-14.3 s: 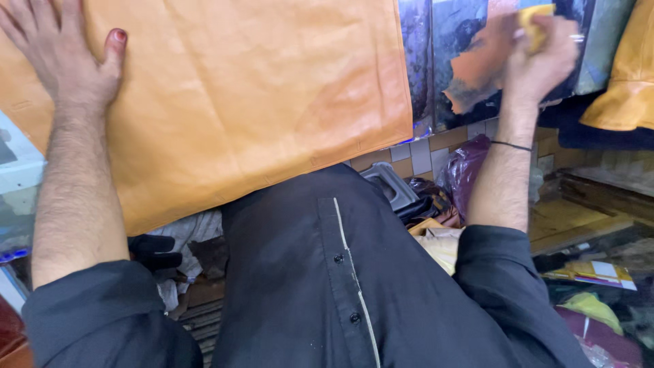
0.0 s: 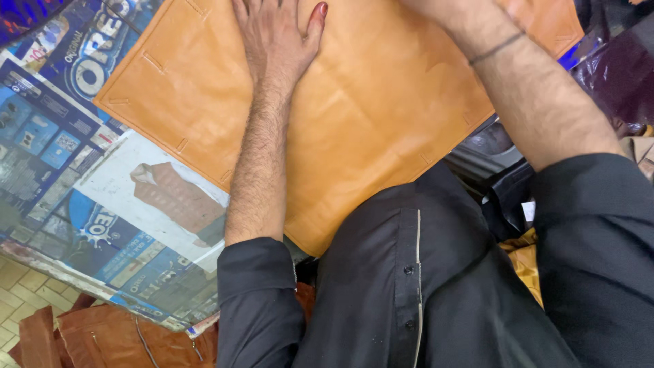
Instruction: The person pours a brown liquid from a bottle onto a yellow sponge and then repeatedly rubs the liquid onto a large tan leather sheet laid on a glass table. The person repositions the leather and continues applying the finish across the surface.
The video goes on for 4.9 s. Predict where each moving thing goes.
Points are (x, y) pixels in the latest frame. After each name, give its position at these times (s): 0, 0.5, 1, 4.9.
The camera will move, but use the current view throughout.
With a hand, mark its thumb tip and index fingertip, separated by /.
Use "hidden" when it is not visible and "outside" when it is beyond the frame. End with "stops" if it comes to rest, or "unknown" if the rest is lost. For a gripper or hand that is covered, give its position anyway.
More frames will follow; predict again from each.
yellow sponge: hidden hidden (446, 83) outside

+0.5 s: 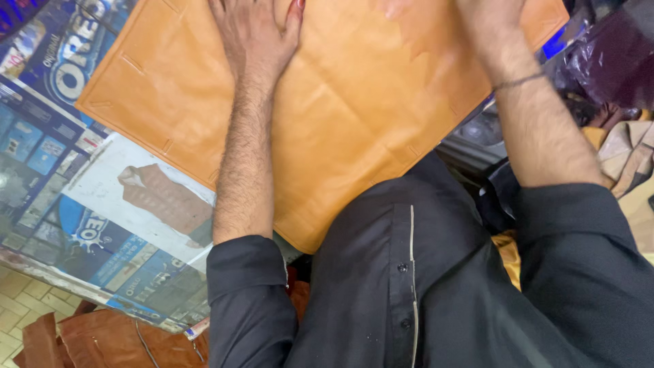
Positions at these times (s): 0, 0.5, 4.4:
yellow sponge: hidden (431, 72) outside
right hand: (437, 15)/(430, 15) (458, 74)/(447, 70) outside

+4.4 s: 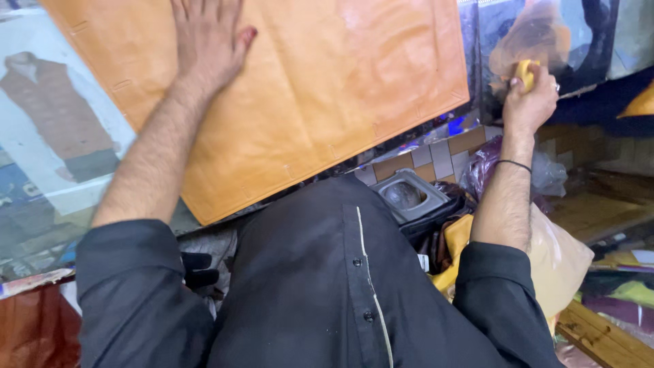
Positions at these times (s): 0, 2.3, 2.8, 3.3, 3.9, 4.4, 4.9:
yellow sponge: (525, 75) hidden hidden hidden (541, 9) outside outside
large tan leather sheet: (271, 51) (271, 51) (271, 51) (271, 51) (271, 51) (268, 37) (278, 48)
left hand: (259, 39)/outside (122, 18)/outside (122, 15)/outside (121, 5)/outside (276, 127)/(269, 107) (346, 164)/(350, 147) (360, 150)/(361, 142)

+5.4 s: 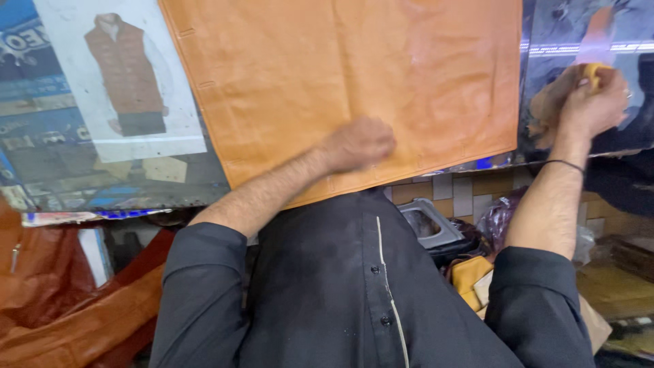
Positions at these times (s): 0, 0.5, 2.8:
yellow sponge: (595, 76) (394, 32) (326, 42)
left hand: (381, 153)/(384, 144) (255, 44)/(237, 1) (231, 22)/outside
right hand: (589, 74)/(606, 62) (393, 41)/(406, 20) (369, 44)/(372, 53)

